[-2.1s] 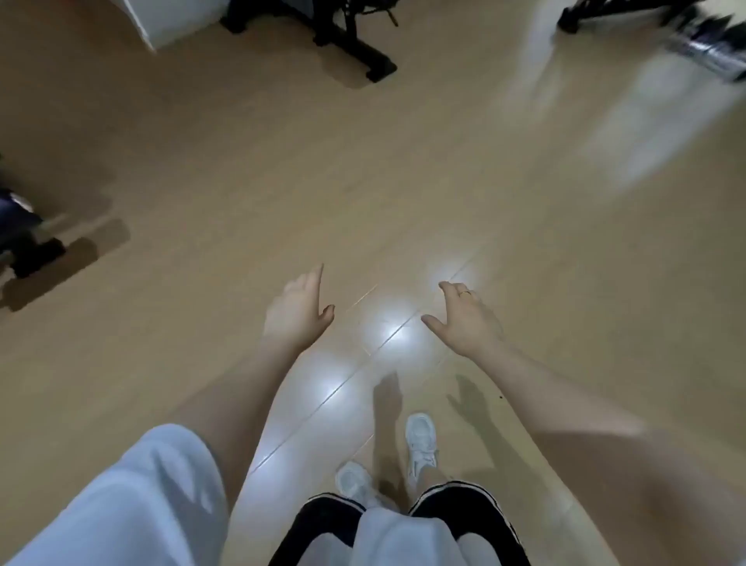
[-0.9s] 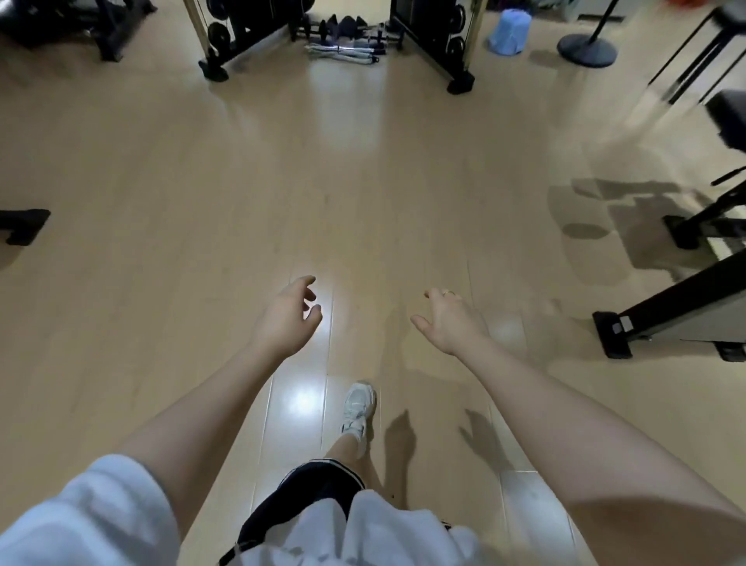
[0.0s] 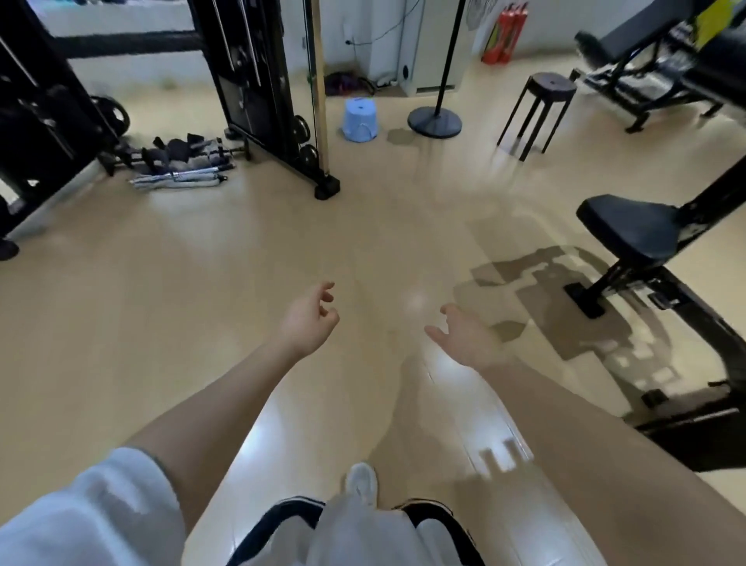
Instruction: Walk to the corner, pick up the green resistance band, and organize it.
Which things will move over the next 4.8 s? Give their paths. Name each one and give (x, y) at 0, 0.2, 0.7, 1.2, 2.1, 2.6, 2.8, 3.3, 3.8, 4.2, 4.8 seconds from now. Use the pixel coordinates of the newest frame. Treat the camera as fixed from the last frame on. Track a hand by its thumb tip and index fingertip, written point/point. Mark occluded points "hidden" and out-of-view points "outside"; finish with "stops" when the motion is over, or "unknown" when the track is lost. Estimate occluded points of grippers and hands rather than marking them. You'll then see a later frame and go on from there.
green resistance band: hidden hidden (320, 84) (320, 84) (320, 84) (320, 84) (320, 84) (320, 84) (320, 84) (321, 85) (318, 62)
left hand: (332, 307)/(332, 282) (318, 236)/(315, 214) (354, 124)/(351, 113) (433, 73)/(429, 67) (393, 17)/(385, 18) outside outside outside (313, 45)/(310, 46) (315, 85)/(311, 82) (316, 60)/(313, 59)
right hand: (427, 325)/(443, 310) (410, 247)/(422, 238) (410, 126)/(417, 129) (465, 79)/(470, 83) (416, 16)/(422, 24) outside/(389, 2) outside outside/(331, 3) (323, 46)/(324, 50) (323, 83)/(318, 83) (320, 54)/(321, 55)

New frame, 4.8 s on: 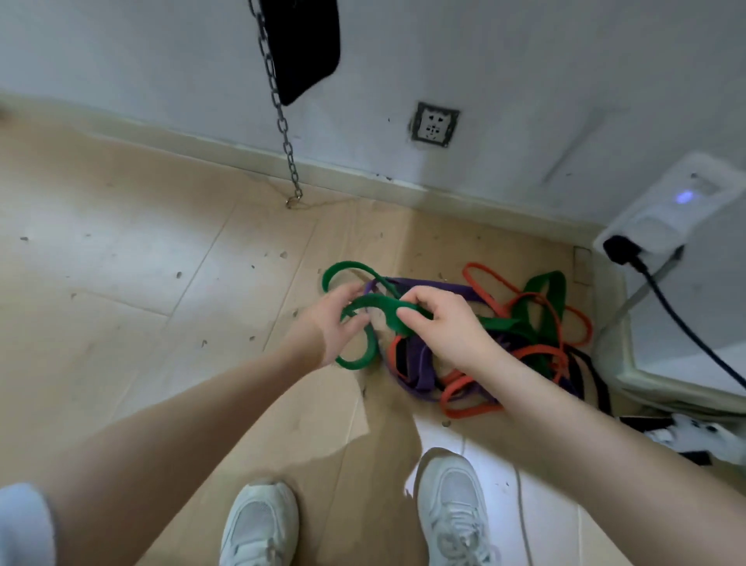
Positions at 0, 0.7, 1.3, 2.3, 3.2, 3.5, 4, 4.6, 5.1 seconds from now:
green resistance band: (382, 306) (406, 389) (401, 357) (273, 331) hidden (345, 403) (359, 404) (23, 335) (291, 414)

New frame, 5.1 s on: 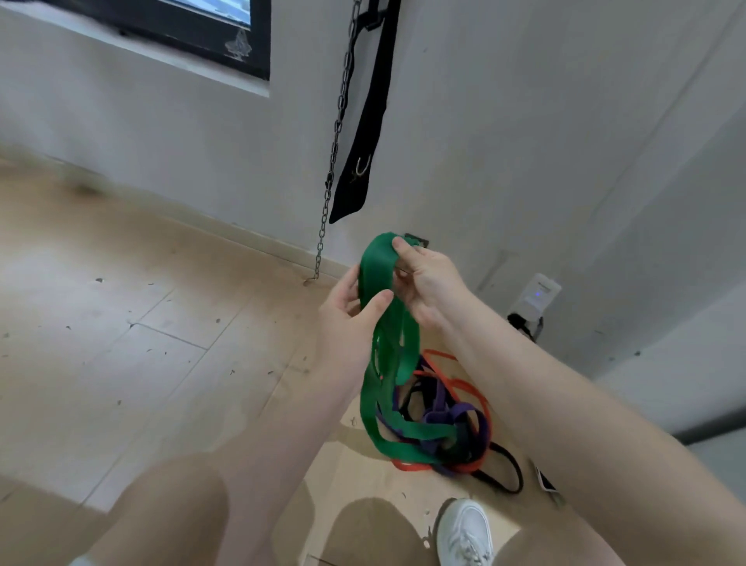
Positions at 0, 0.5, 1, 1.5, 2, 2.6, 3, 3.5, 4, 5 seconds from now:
green resistance band: (385, 321) (396, 324) (386, 332) (374, 341) (376, 277) (341, 259) (378, 320) (411, 375) (397, 373) (375, 320)
left hand: (388, 293)/(376, 258) (407, 290)/(399, 254) (380, 283)/(385, 276) (357, 280)/(357, 268) (347, 236)/(383, 263) (370, 200)/(374, 192) (375, 259)/(372, 256) (401, 319)/(407, 326) (402, 334)/(404, 318) (376, 302)/(359, 270)
right hand: (390, 242)/(384, 248) (418, 257)/(397, 262) (384, 367)/(368, 349) (386, 376)/(363, 368) (375, 199)/(375, 209) (399, 123)/(389, 127) (374, 339)/(371, 318) (420, 331)/(421, 331) (409, 347)/(391, 317) (418, 360)/(419, 358)

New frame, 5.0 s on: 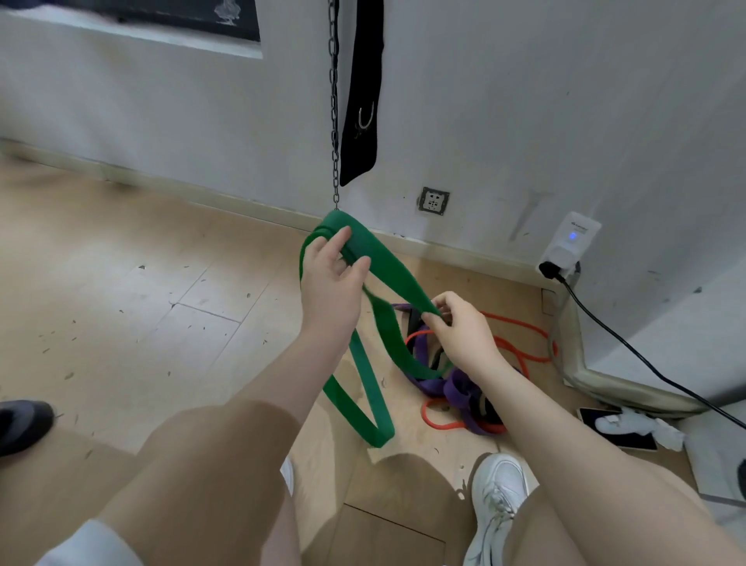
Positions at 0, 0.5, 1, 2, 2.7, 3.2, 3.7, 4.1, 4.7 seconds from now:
green resistance band: (373, 274) (352, 279) (356, 278) (369, 294) (418, 334) (403, 268) (396, 337) (397, 337) (395, 325)
left hand: (365, 253)/(347, 221) (317, 242)/(290, 239) (299, 227)/(281, 217) (323, 271)/(355, 240) (419, 303)/(423, 269) (368, 318)/(378, 282) (415, 282)/(403, 256) (406, 298)/(399, 261) (413, 283)/(405, 254)
right hand: (426, 313)/(428, 311) (441, 309)/(442, 301) (448, 317)/(449, 327) (387, 297)/(381, 271) (422, 325)/(413, 261) (444, 304)/(430, 275) (412, 322)/(400, 275) (429, 287)/(434, 243) (427, 274)/(429, 245)

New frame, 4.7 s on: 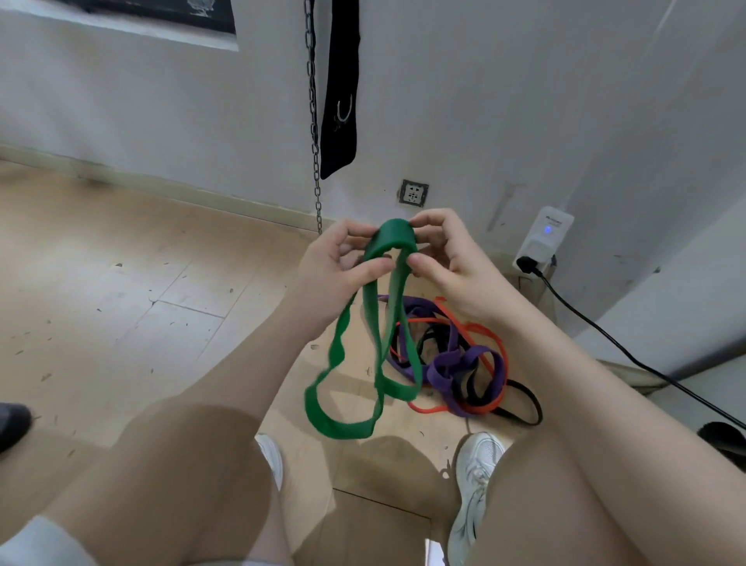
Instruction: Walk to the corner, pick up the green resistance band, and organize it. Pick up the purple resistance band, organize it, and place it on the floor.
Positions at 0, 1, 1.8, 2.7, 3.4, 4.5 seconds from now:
green resistance band: (375, 303) (368, 308) (347, 316) (224, 231) (184, 327) (179, 347)
left hand: (391, 263)/(383, 236) (385, 259)/(380, 237) (371, 282)/(363, 247) (233, 246)/(234, 223) (165, 329)/(167, 322) (226, 312)/(218, 287)
right hand: (405, 255)/(405, 227) (395, 244)/(388, 224) (371, 256)/(383, 251) (241, 128)/(252, 116) (214, 276)/(212, 275) (312, 309)/(307, 309)

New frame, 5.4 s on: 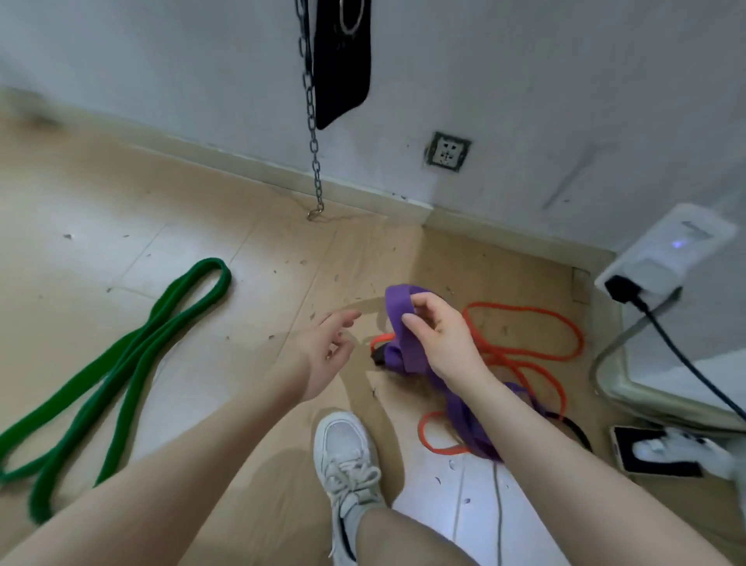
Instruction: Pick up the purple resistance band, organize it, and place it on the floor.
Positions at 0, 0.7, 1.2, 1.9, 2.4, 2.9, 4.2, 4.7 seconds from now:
purple resistance band: (410, 344) (254, 346) (307, 356) (308, 414) (390, 406) (323, 250) (305, 279) (301, 405)

